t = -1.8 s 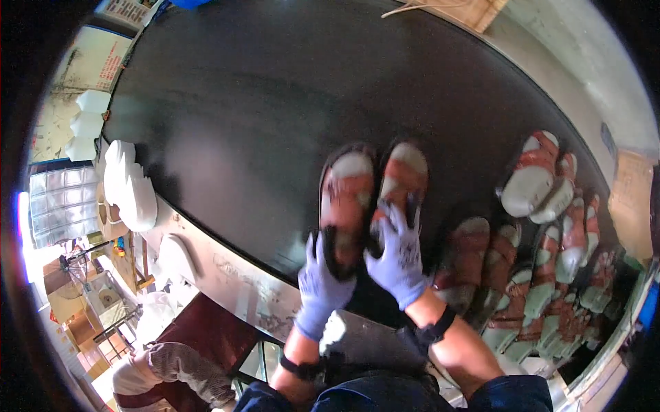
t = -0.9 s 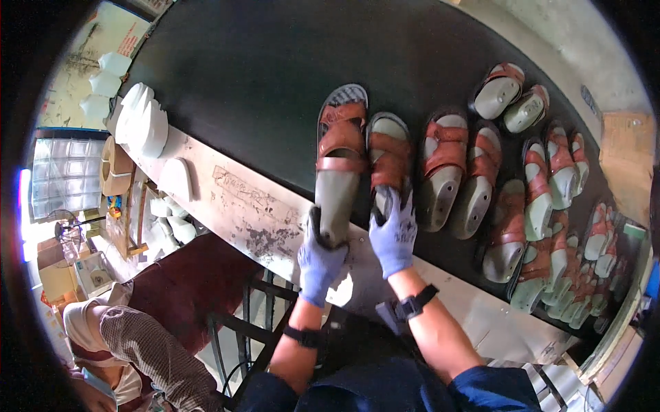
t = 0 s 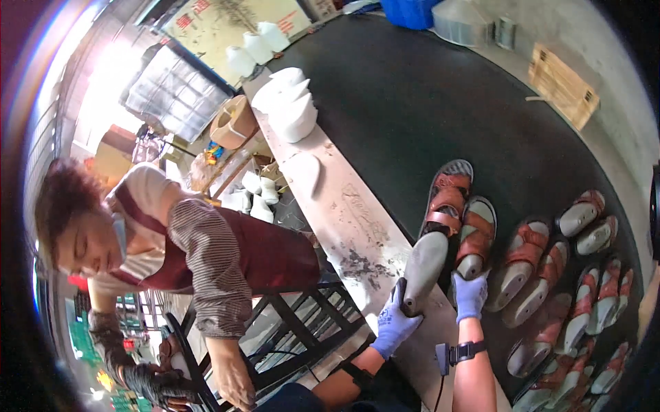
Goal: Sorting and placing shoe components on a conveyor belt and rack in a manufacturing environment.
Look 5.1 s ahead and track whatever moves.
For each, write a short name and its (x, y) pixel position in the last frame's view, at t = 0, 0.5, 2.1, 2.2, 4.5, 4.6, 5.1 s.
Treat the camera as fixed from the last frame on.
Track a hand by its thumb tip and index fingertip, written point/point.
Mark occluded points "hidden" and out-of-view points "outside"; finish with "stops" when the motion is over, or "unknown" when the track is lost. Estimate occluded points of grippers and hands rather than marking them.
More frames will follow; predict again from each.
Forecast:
grey shoe last: (425, 268) (414, 244) outside outside hidden hidden hidden
grey shoe last: (473, 247) (466, 233) outside outside hidden hidden hidden
black wheeled shoe rack: (270, 345) (270, 345) (270, 345) (270, 345) (270, 345) (270, 345) (226, 365)
left hand: (422, 316)/(401, 281) (409, 293)/(388, 258) outside outside outside outside/(293, 398) (302, 311)/(302, 299)
right hand: (455, 272)/(486, 267) (445, 260)/(470, 260) outside outside outside outside outside

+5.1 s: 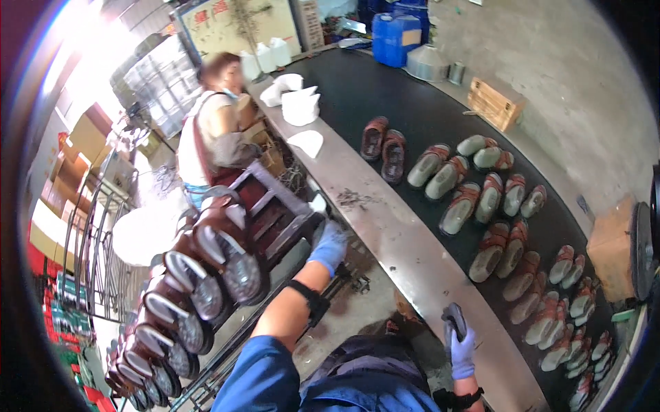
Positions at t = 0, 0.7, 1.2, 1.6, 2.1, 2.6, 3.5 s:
black wheeled shoe rack: (232, 299) (229, 262) (232, 234) (244, 218) (238, 217) stops
left hand: (330, 227)/(334, 213) (304, 232)/(300, 227) (295, 252)/(289, 237) (309, 240)/(295, 229) (326, 174)/(322, 167) (311, 167)/(309, 169) (287, 145)/(286, 144)
right hand: (450, 331)/(453, 314) (426, 291)/(427, 282) (390, 232)/(391, 226) (395, 209)/(396, 212) (389, 193)/(392, 193) (361, 173)/(362, 167) (348, 141)/(349, 132)

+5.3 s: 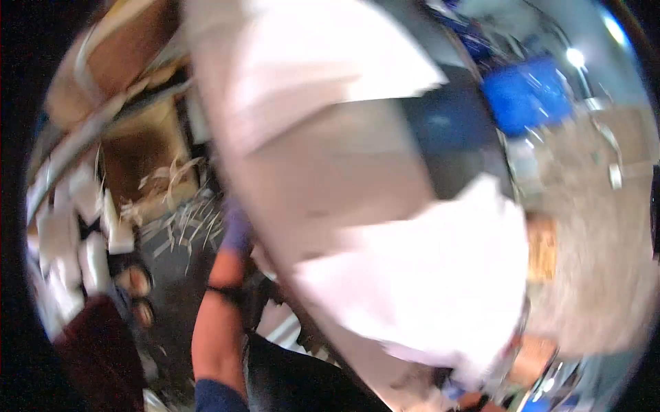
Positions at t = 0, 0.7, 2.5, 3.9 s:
left hand: (250, 202)/(249, 191) outside unknown
right hand: (419, 347)/(412, 328) outside/(465, 396) outside unknown

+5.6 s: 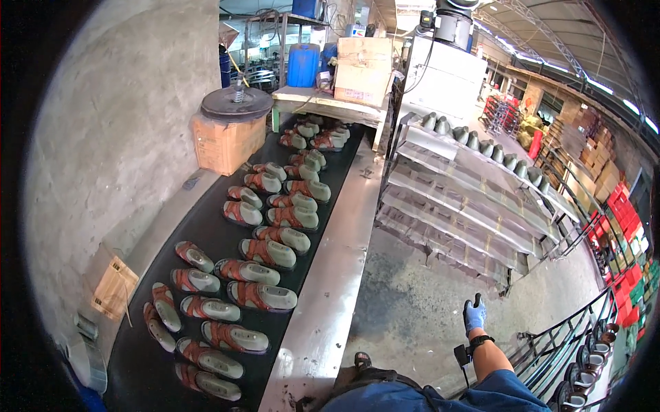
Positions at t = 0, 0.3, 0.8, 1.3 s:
right hand: (467, 303)/(475, 296) (468, 300)/(476, 294) (474, 289)/(479, 286) (467, 296)/(471, 292)

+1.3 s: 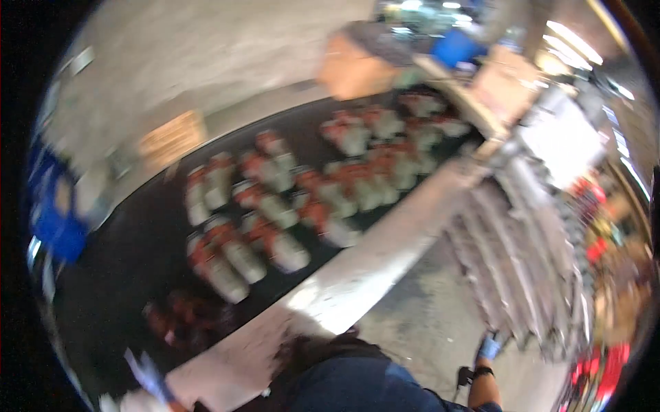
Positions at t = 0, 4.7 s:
left hand: (142, 353)/(131, 345) (196, 315)/(187, 298)
right hand: (487, 333)/(490, 332) (411, 358)/(414, 359)

